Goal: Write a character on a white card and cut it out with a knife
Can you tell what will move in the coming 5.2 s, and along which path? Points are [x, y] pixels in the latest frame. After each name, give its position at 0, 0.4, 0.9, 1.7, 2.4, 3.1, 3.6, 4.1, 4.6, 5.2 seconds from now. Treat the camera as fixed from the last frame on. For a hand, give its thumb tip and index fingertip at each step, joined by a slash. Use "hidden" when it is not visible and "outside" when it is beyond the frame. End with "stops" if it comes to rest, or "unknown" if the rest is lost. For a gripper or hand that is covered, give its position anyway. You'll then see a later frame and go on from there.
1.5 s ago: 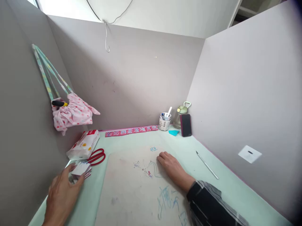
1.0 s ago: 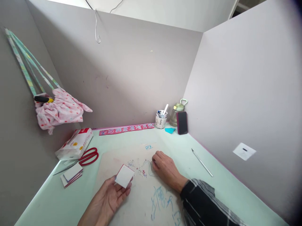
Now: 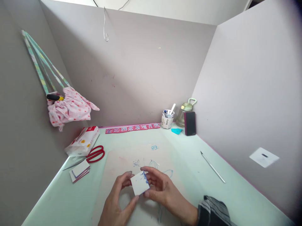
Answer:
white square card: [140, 183] [141, 186] [141, 188] [133, 194] [133, 197] [135, 179] [135, 180] [135, 182] stops
white square card: [81, 168] [81, 168] [81, 168] [79, 169] [118, 171] [105, 171] [79, 169] [79, 168] [78, 168] [79, 171]
left hand: [137, 193]/[131, 175] [131, 183]/[135, 177] [132, 182]/[141, 186] [86, 168]/[78, 160] [114, 169]/[119, 164] [104, 177]/[104, 159] [82, 172]/[80, 161] [82, 170]/[80, 159] [80, 171]/[77, 159] [83, 172]/[79, 159]
right hand: [143, 196]/[141, 171] [149, 180]/[147, 186] [151, 172]/[142, 181] [145, 190]/[140, 177] [143, 206]/[134, 185] [143, 201]/[137, 176] [142, 191]/[135, 170] [143, 189]/[137, 173] stops

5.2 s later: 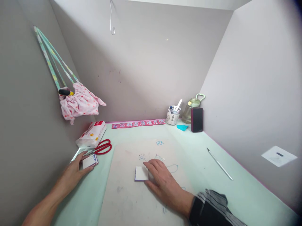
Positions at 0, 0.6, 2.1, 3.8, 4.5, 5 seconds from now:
left hand: [93, 163]/[89, 151] [93, 158]/[83, 150] [91, 161]/[82, 151] unknown

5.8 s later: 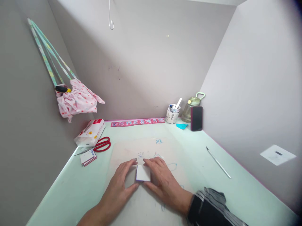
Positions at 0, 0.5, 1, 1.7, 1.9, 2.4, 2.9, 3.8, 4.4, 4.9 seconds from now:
left hand: [133, 181]/[136, 161] [139, 182]/[141, 160] [139, 180]/[139, 159] [143, 184]/[139, 162] [143, 184]/[139, 162] [142, 179]/[139, 161] [137, 184]/[142, 162] [136, 181]/[134, 158] stops

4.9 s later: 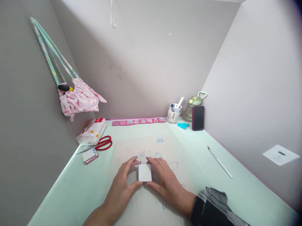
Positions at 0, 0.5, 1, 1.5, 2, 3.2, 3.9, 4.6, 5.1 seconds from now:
white square card: [145, 173] [143, 172] [144, 173] [138, 161] [138, 163] [146, 172] [147, 172] [145, 171] [145, 170]
left hand: [138, 180]/[136, 158] [138, 179]/[137, 159] [138, 179]/[137, 159] [131, 162]/[133, 158] [129, 161]/[137, 164] [140, 181]/[135, 161] [142, 181]/[138, 162] [142, 179]/[139, 164] [142, 179]/[139, 164]
right hand: [148, 181]/[146, 159] [148, 180]/[145, 162] [148, 179]/[145, 164] [156, 167]/[148, 157] [158, 163]/[150, 164] [153, 171]/[147, 163] [153, 172]/[147, 163] [151, 183]/[146, 158] [151, 181]/[145, 161]

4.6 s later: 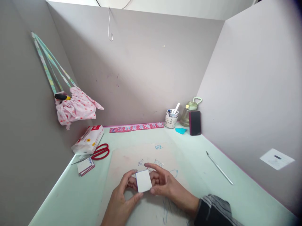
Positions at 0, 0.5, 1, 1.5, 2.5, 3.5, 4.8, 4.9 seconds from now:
white square card: [143, 181] [143, 181] [143, 181] [143, 181] [143, 181] [148, 169] hidden hidden
white marker with blue band: [176, 109] [176, 109] [176, 109] [176, 109] [176, 109] [176, 109] [180, 99] [179, 105]
left hand: [140, 191]/[137, 173] [140, 191]/[137, 174] [141, 191]/[137, 175] [141, 190]/[137, 174] [140, 190]/[136, 174] [145, 176]/[145, 163] unknown
right hand: [150, 194]/[144, 167] [149, 193]/[144, 170] [149, 194]/[143, 170] [149, 194]/[143, 170] [149, 192]/[143, 168] [161, 146]/[157, 142] [181, 96]/[182, 97] [181, 102]/[179, 104]

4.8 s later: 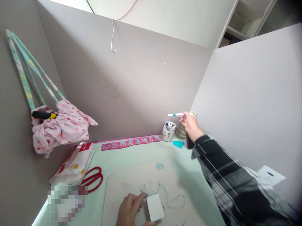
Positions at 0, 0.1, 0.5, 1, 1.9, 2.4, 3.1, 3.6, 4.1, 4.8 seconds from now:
white marker with blue band: [180, 114] [181, 121] [184, 186] [178, 224] [176, 214] [214, 176] [172, 201] [171, 204] stops
white marker cap: [170, 115] [171, 119] [165, 182] [155, 225] outside [134, 204] [135, 215] [139, 218] stops
right hand: [180, 111]/[180, 111] [182, 118]/[179, 119] [175, 175]/[177, 183] [159, 206]/[163, 219] [169, 190]/[166, 224] [206, 163]/[200, 165] outside/[155, 191] [164, 222]/[154, 196] [163, 224]/[154, 199] [163, 225]/[154, 200]

